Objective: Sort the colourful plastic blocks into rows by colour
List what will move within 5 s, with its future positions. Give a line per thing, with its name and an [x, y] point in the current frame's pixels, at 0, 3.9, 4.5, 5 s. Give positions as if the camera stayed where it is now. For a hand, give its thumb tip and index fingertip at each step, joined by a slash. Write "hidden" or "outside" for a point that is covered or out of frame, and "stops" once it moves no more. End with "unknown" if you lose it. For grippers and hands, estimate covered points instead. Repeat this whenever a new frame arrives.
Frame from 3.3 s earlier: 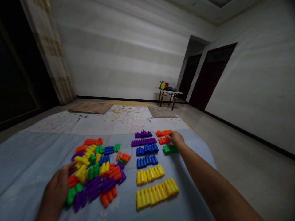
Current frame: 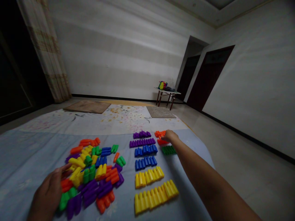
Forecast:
orange plastic block: [112, 176] [112, 176] [112, 176] [118, 172]
purple plastic block: [118, 168] [118, 168] [118, 168] [124, 167]
right hand: [162, 139]/[165, 137] [159, 142]/[159, 137] [134, 160]/[130, 152] [121, 183]/[117, 168]

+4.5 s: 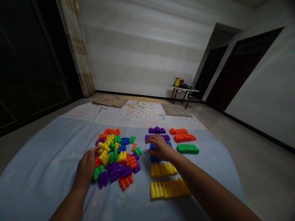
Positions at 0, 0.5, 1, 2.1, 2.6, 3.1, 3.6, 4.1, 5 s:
orange plastic block: [131, 163] [135, 159] [154, 154] [179, 127] [180, 130] [179, 130] hidden hidden hidden
purple plastic block: [136, 157] [141, 157] [146, 156] [135, 157] [135, 157] [135, 157] [135, 158] stops
right hand: [151, 151]/[146, 143] [139, 168]/[136, 155] [157, 163]/[155, 151] [178, 128]/[180, 126] [178, 130]/[181, 128] [179, 128]/[178, 127] [138, 163]/[133, 157] [138, 164]/[136, 155] [170, 150]/[168, 150]

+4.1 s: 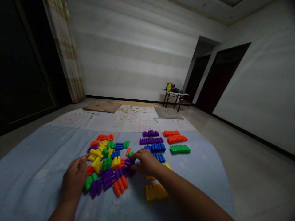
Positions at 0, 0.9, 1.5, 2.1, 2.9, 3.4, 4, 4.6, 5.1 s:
purple plastic block: [130, 162] [131, 164] [133, 165] [149, 136] [161, 137] [163, 138] stops
blue plastic block: [119, 146] [119, 146] [119, 146] [119, 146] [119, 146] [119, 146] [119, 146] [137, 144] [138, 146]
left hand: [84, 159]/[89, 156] [92, 157]/[95, 153] [135, 171]/[132, 161] [151, 140]/[150, 134] [160, 140]/[161, 135] [137, 132]/[134, 132] [117, 148]/[118, 141] [141, 145]/[135, 139] [137, 150]/[138, 144]
right hand: [133, 169]/[130, 160] [163, 152]/[161, 153] [174, 153]/[171, 155] [172, 152]/[170, 157] [172, 152]/[169, 156] [172, 153]/[170, 158] [172, 156]/[170, 160] stops

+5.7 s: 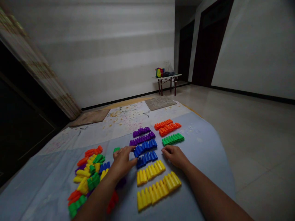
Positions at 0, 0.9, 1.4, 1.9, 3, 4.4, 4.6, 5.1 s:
green plastic block: [123, 164] [123, 164] [123, 164] [123, 158] [126, 152] [179, 137] stops
left hand: [135, 159]/[135, 148] [133, 157]/[131, 151] [118, 164]/[126, 160] [124, 160]/[123, 153] [128, 156]/[126, 151] [172, 134]/[167, 131] [139, 140]/[137, 138] [119, 152]/[119, 145]
right hand: [163, 151]/[162, 155] [163, 151]/[163, 155] [163, 152]/[163, 155] [165, 149]/[165, 153] [193, 133]/[191, 135] [191, 134]/[189, 137] [190, 136]/[189, 138] [187, 138]/[187, 139]

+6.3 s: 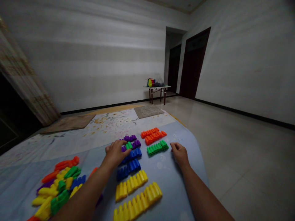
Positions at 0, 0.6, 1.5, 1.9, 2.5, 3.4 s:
green plastic block: [129, 146] [158, 144] [161, 146] stops
green plastic block: [73, 173] [73, 173] [80, 171] [83, 170] [85, 170] [85, 170]
green plastic block: [60, 201] [60, 201] [60, 201] [60, 201] [60, 201] [77, 183]
left hand: [128, 150]/[126, 144] [159, 148]/[157, 143] [94, 165]/[92, 161] [80, 176]/[81, 172] [68, 183]/[72, 175] [81, 186]/[81, 187]

